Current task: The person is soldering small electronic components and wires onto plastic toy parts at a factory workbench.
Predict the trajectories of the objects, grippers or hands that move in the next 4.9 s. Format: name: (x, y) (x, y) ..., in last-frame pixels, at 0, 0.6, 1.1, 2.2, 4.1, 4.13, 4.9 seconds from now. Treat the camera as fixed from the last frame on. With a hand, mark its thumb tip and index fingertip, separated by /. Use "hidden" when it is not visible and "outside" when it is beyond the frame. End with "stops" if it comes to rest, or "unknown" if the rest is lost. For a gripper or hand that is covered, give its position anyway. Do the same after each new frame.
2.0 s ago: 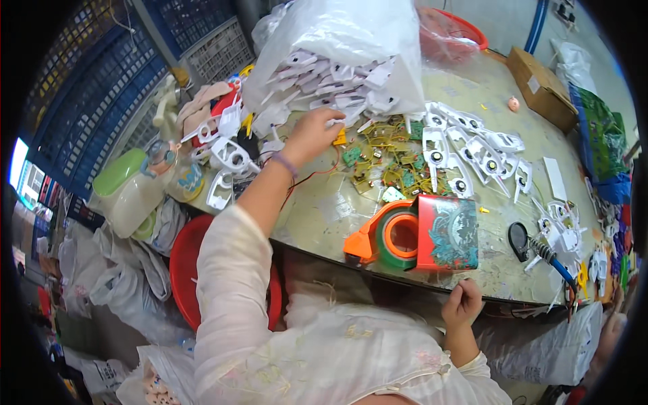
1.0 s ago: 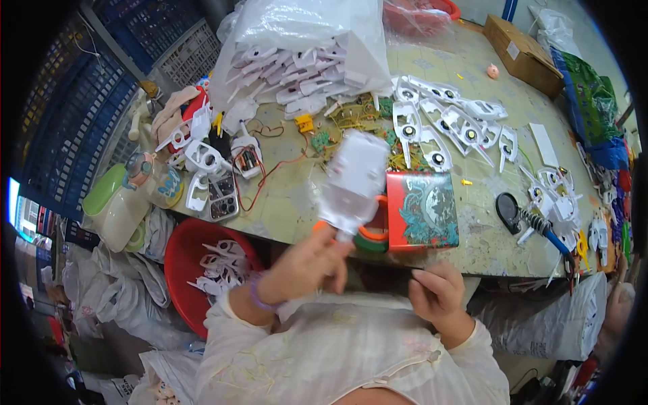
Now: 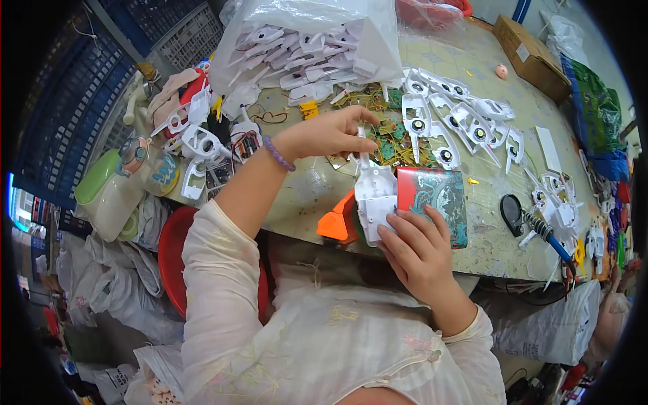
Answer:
white plastic toy back shell: (376, 200) (376, 195) (379, 184) stops
green circuit board with wires: hidden (327, 128) (301, 121) (425, 199) (422, 206) stops
left hand: (369, 144)/(370, 129) (324, 136)/(312, 125) (311, 124)/(309, 117) (407, 207)/(404, 174) (396, 223)/(400, 214) (395, 221)/(399, 212) (402, 222)/(408, 216)
right hand: (380, 249)/(383, 230) (383, 245)/(385, 231) (425, 241)/(432, 228) (440, 211)/(472, 189) (429, 216)/(438, 200) (429, 215)/(437, 198) (504, 234)/(515, 218)

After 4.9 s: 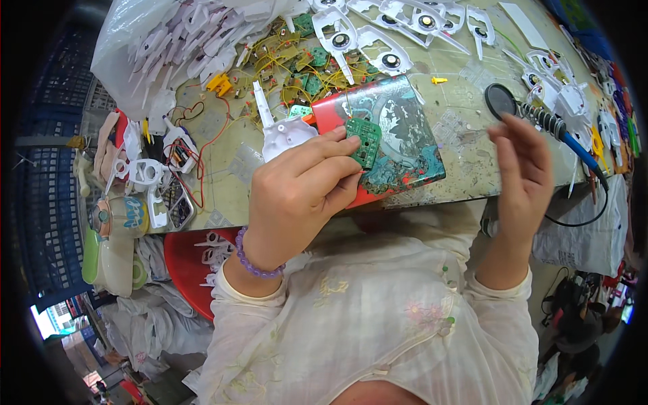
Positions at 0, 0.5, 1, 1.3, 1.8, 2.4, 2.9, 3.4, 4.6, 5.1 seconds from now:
blue and black soldering iron: (567, 138) (565, 135) (533, 180) (485, 229) (471, 219) (464, 225) (476, 109) (382, 103) (469, 114) (462, 225)
right hand: (498, 144)/(508, 117) (577, 145)/(585, 138) unknown

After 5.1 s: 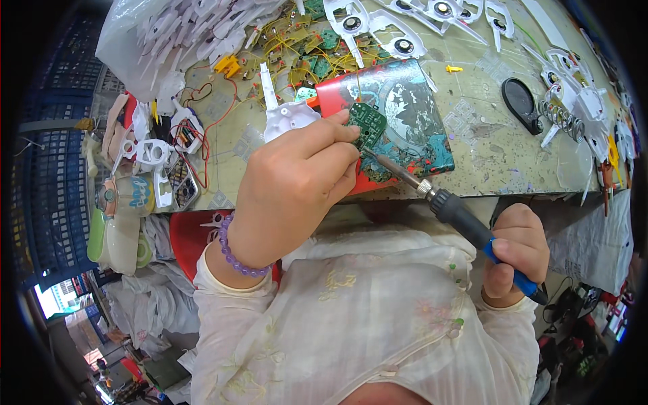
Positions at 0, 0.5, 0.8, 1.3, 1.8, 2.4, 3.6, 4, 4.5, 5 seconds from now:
green circuit board with wires: (367, 126) (368, 126) (368, 126) (369, 126) (366, 128) (363, 130) (285, 152) (277, 155) (266, 147) (283, 157)
blue and black soldering iron: (468, 225) (463, 224) (461, 230) (462, 227) (462, 227) (620, 208) (588, 145) stops
right hand: (490, 275)/(497, 245) (486, 271)/(493, 245) (481, 278)/(489, 251) (485, 279)/(495, 249) (494, 292)/(494, 247) (634, 226)/(632, 223) (385, 158)/(384, 82) (337, 151)/(320, 135) (290, 151)/(269, 123) (283, 128)/(273, 120)

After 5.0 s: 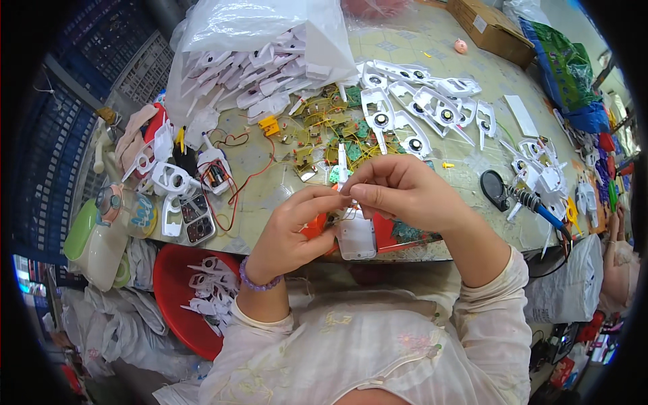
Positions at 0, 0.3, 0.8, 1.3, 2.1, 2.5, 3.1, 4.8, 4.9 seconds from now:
blue and black soldering iron: (540, 210) (540, 210) (540, 210) (540, 210) (540, 210) (540, 210) (540, 210) (475, 259) (476, 260)
white toy front shell with speaker: (438, 108) (438, 108) (438, 111) (436, 108) (393, 183) (394, 195) (391, 195) (396, 195) (399, 194)
left hand: (330, 232)/(344, 201) (334, 227)/(335, 191) (336, 208)/(337, 200) (325, 204)/(326, 193) (322, 207)/(322, 199) (348, 218)/(350, 209) (389, 225)/(388, 220) stops
right hand: (353, 197)/(339, 189) (350, 219)/(326, 211) (458, 132)/(463, 123) (452, 131)/(460, 119) (393, 212)/(405, 204) (434, 211)/(426, 210) (448, 202)/(442, 191) (524, 297)/(513, 273) (524, 304)/(514, 277)

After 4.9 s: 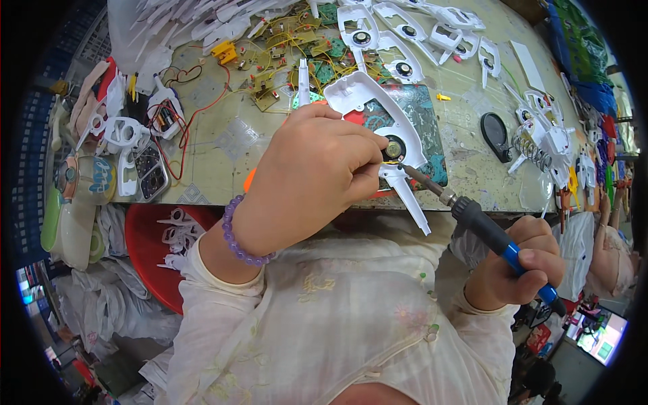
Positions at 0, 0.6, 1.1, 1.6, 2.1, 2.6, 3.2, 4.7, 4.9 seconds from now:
blue and black soldering iron: (487, 231) (489, 236) (484, 236) (491, 219) (514, 225) (509, 224) (502, 217) stops
left hand: (368, 167)/(369, 161) (364, 165)/(364, 160) (364, 167)/(365, 162) (366, 168)/(367, 163) (365, 168)/(370, 160) (373, 167)/(377, 158) (379, 168)/(379, 165) (386, 164)/(380, 164) unknown
right hand: (535, 296)/(527, 255) (529, 308)/(527, 265) (522, 305)/(520, 262) (555, 262)/(532, 238) (561, 266)/(543, 248) (557, 261)/(539, 242) (545, 268)/(534, 236) (543, 285)/(535, 247) (537, 279)/(528, 243)

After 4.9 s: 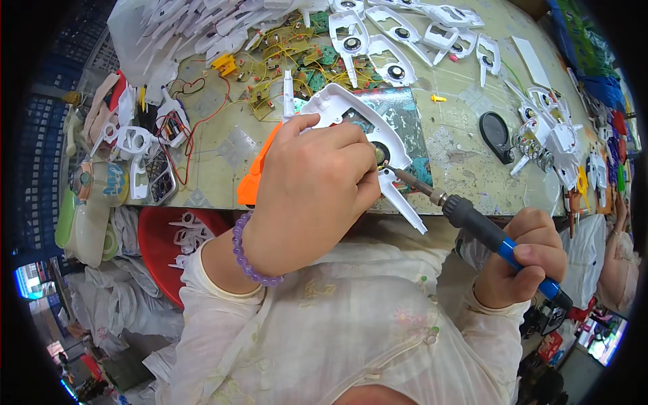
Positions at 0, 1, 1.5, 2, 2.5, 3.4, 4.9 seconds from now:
green circuit board with wires: hidden hidden hidden hidden (295, 186) (295, 164) hidden
blue and black soldering iron: (481, 228) (575, 232) (561, 172) (551, 176) stops
white toy front shell with speaker: (364, 132) (364, 133) (365, 135) (359, 134) (319, 149) (312, 151) hidden
right hand: (525, 292)/(519, 251) (587, 282)/(581, 267) (570, 166)/(567, 166) (396, 209)/(403, 194) (342, 219)/(304, 201) (283, 91)/(286, 78) (449, 219)/(448, 205)

